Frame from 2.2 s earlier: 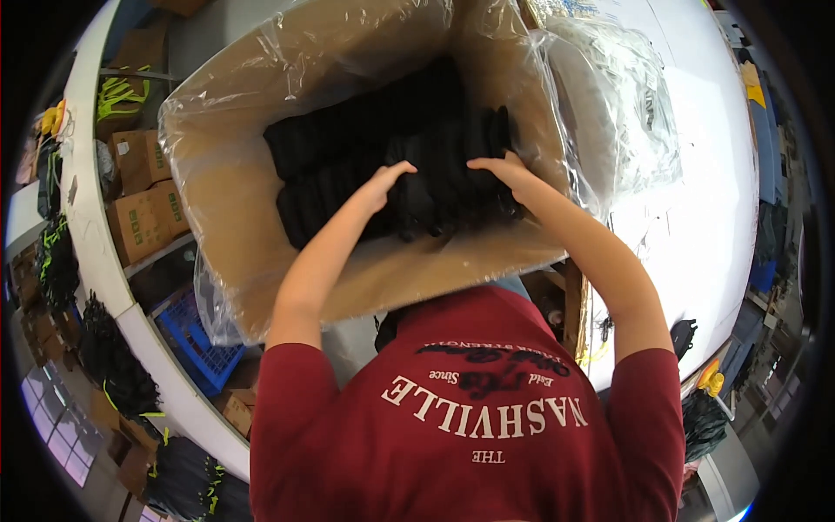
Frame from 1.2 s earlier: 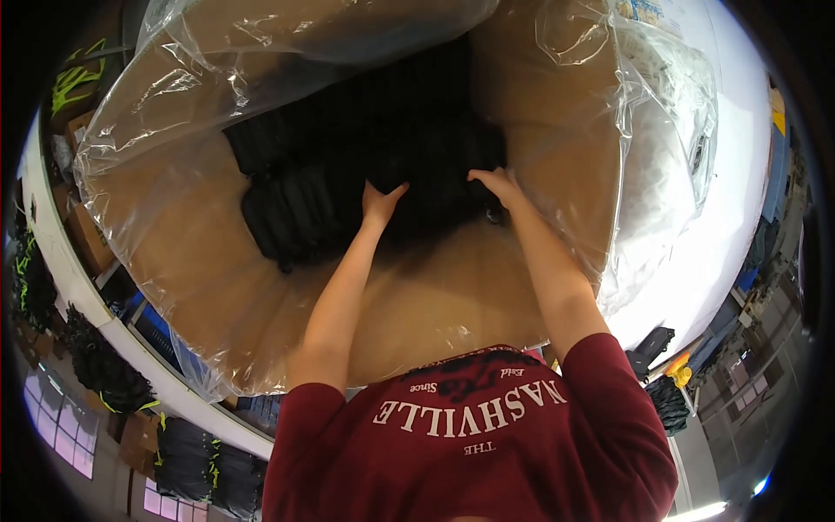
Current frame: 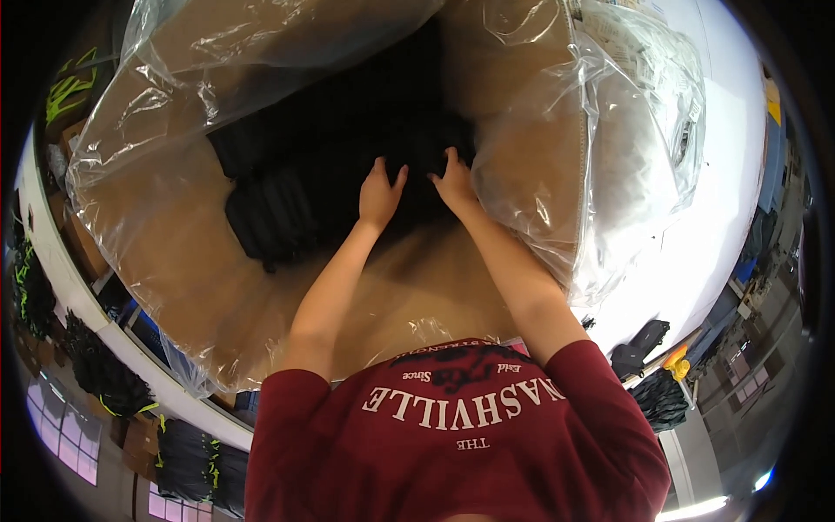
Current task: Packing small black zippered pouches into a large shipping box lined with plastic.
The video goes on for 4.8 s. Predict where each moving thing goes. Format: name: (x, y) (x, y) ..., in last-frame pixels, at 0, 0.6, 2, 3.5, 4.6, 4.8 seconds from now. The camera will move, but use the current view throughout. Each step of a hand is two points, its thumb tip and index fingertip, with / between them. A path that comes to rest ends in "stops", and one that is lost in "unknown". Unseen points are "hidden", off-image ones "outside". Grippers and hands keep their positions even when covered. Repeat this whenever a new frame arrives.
row of black zippered pouches: hidden hidden hidden (606, 351) (593, 334) (594, 334)
left hand: (399, 174)/(383, 161) (426, 186)/(424, 151) (534, 210)/(543, 152) (600, 351)/(610, 340) (585, 340)/(605, 329) unknown
right hand: (425, 174)/(442, 150) (413, 227)/(413, 200) (586, 371)/(590, 365) (582, 365)/(584, 363) (569, 366)/(578, 376) (566, 365)/(575, 374)

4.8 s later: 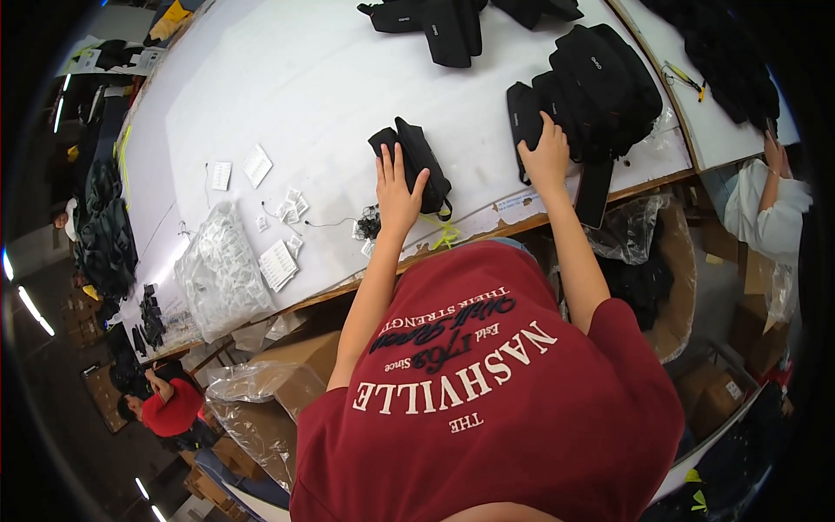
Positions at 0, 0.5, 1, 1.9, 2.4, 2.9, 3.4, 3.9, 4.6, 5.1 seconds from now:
row of black zippered pouches: (412, 164) (414, 159) (419, 160) (427, 158) (431, 153) (432, 153) (434, 152) (436, 150) hidden hidden
black zippered pouch: (526, 120) (435, 139) (437, 142) (447, 140) (437, 139) hidden hidden hidden hidden hidden
black zippered pouch: (600, 73) (600, 73) (600, 73) (596, 68) (461, 139) (461, 147) hidden hidden hidden hidden
black zippered pouch: hidden hidden hidden hidden (621, 71) (621, 71) (618, 68) (471, 133) hidden hidden
black zippered pouch: hidden hidden hidden hidden (583, 89) (583, 89) (583, 89) (583, 89) (579, 87) (572, 74)
right hand: (525, 142)/(541, 114) (445, 176)/(450, 131) (454, 181)/(450, 140) (600, 92)/(598, 42) (474, 147)/(470, 130) (469, 164)/(462, 142) (623, 87)/(650, 77) (488, 175)/(489, 136) (573, 112)/(577, 67) (591, 82)/(595, 61)

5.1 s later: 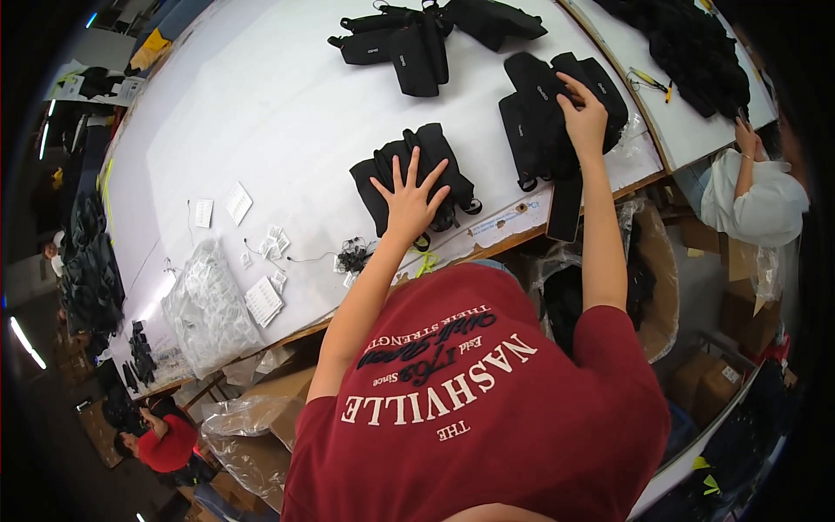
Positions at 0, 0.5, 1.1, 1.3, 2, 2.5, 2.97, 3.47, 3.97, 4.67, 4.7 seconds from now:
row of black zippered pouches: hidden (419, 175) (419, 177) (416, 175) (422, 171) (427, 169) (432, 168) (435, 168) (440, 161) hidden hidden
black zippered pouch: (539, 94) (463, 160) (463, 152) (462, 156) hidden hidden hidden hidden hidden hidden hidden
black zippered pouch: hidden (558, 102) (558, 102) (558, 102) (470, 143) hidden hidden hidden hidden hidden hidden
black zippered pouch: (519, 137) (519, 137) (519, 137) (519, 137) (519, 137) (523, 125) (489, 143) (496, 144) hidden hidden hidden
black zippered pouch: hidden hidden hidden hidden (562, 105) (562, 105) (562, 105) (551, 110) (503, 123) hidden hidden
right hand: (558, 99)/(561, 78) (463, 157)/(463, 147) (459, 156)/(457, 150) (544, 121)/(551, 100) (481, 169)/(488, 145) (525, 158)/(526, 119) (495, 161)/(491, 127) (559, 133)/(574, 101) (511, 155)/(513, 120) (539, 132)/(546, 111) (545, 126)/(552, 106)

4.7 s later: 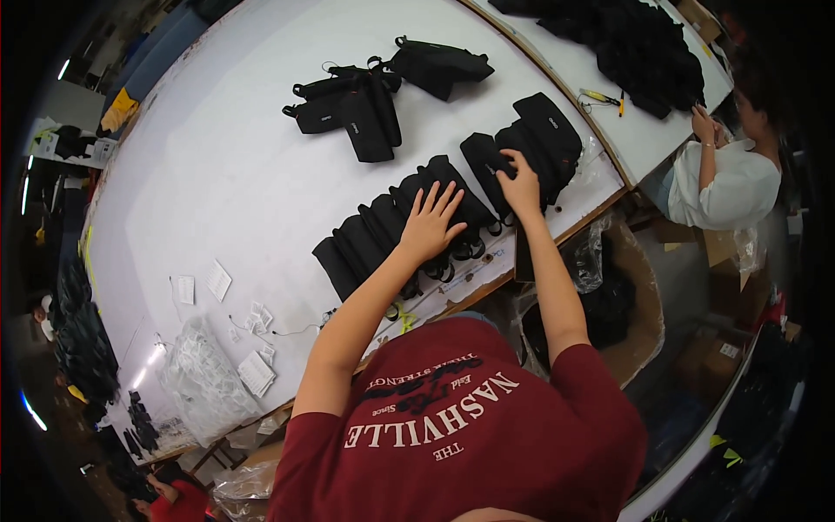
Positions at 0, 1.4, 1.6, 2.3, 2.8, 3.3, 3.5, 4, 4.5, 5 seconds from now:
row of black zippered pouches: hidden (418, 225) (419, 221) (208, 474) outside (345, 497) (341, 505) outside hidden hidden
black zippered pouch: (487, 167) (475, 185) (474, 185) hidden hidden hidden hidden hidden hidden hidden
right hand: (500, 172)/(505, 150) (460, 192)/(472, 189) (466, 193)/(474, 194) (211, 375)/(207, 342) (310, 512)/(316, 497) (327, 487)/(314, 470) (325, 489)/(309, 472) (307, 504)/(292, 509) (320, 284)/(309, 271) (414, 138)/(418, 132)

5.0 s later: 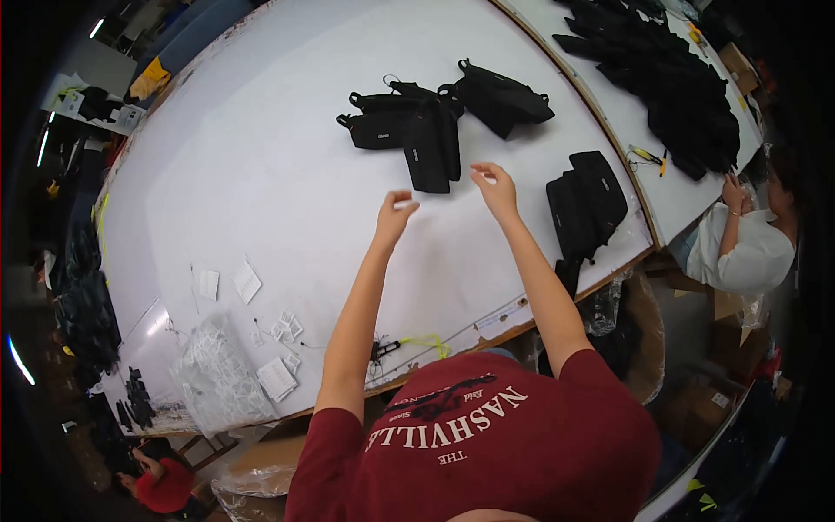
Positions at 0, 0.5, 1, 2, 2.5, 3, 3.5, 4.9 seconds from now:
black zippered pouch: (425, 157) (417, 177) (393, 249) (382, 238) (378, 238) (376, 246) (381, 258) (363, 268)
black zippered pouch: (449, 144) (465, 158) (409, 235) (405, 241) (397, 235) (396, 244) (396, 250) (376, 258)
black zippered pouch: (378, 130) (378, 130) (378, 130) (397, 131) (419, 254) (417, 254) (416, 254) (394, 257)
black zippered pouch: hidden (394, 107) (394, 107) (391, 108) (442, 238) (432, 232) (447, 237) (412, 251)
black zippered pouch: hidden (430, 99) (430, 99) (425, 156) (423, 187) (433, 194) (433, 194) (426, 194)
left hand: (420, 206)/(411, 198) (411, 204)/(405, 189) (382, 260)/(372, 233) (422, 254)/(392, 226) (406, 250)/(384, 219) (407, 257)/(381, 225) (426, 256)/(383, 234) (420, 257)/(375, 235)
right hand: (470, 173)/(473, 167) (472, 148)/(472, 138) (431, 248)/(425, 221) (408, 128)/(407, 102) (471, 242)/(466, 224) (440, 270)/(445, 241) (470, 230)/(472, 211) (439, 222)/(441, 191)

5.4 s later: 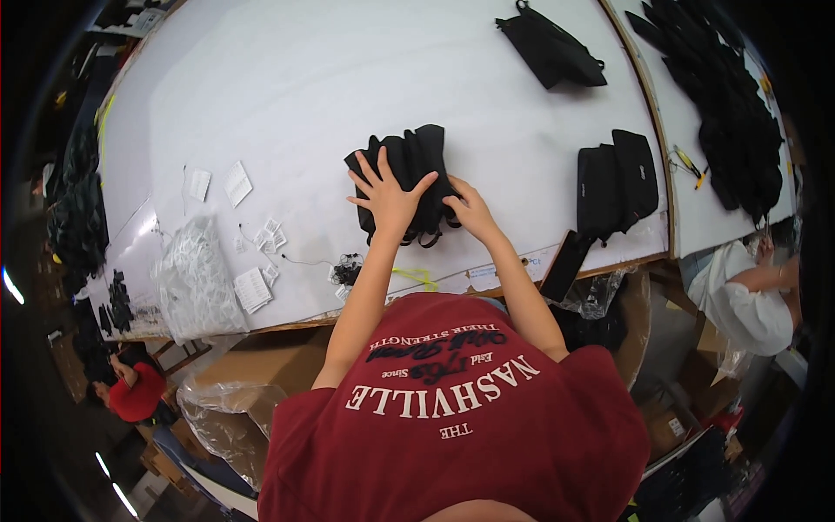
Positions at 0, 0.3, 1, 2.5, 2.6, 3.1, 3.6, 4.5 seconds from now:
black zippered pouch: (433, 163) (436, 171) (438, 174) (444, 163) (443, 159) (437, 139) (448, 146) (459, 118)
black zippered pouch: (590, 192) (588, 183) (452, 157) (453, 157) (450, 159) (447, 147) (448, 151) (460, 149)
black zippered pouch: (635, 174) (635, 174) (635, 174) (476, 162) (473, 165) (473, 159) stops
black zippered pouch: (565, 56) (565, 56) (565, 56) (565, 56) (565, 56) (557, 119) (504, 170) (489, 161)
left hand: (435, 178)/(380, 149) (426, 179)/(371, 151) (431, 177)/(376, 149) (480, 184)/(484, 155) (479, 189)/(483, 159) (476, 189)/(479, 158) (483, 193)/(484, 176) (487, 187)/(486, 155)
right hand: (444, 197)/(442, 176) (548, 171)/(567, 150) (459, 159)/(466, 142) (534, 106)/(529, 95) (564, 73)/(552, 80) (570, 108)/(563, 109) (503, 163)/(503, 145) (533, 81)/(541, 65)

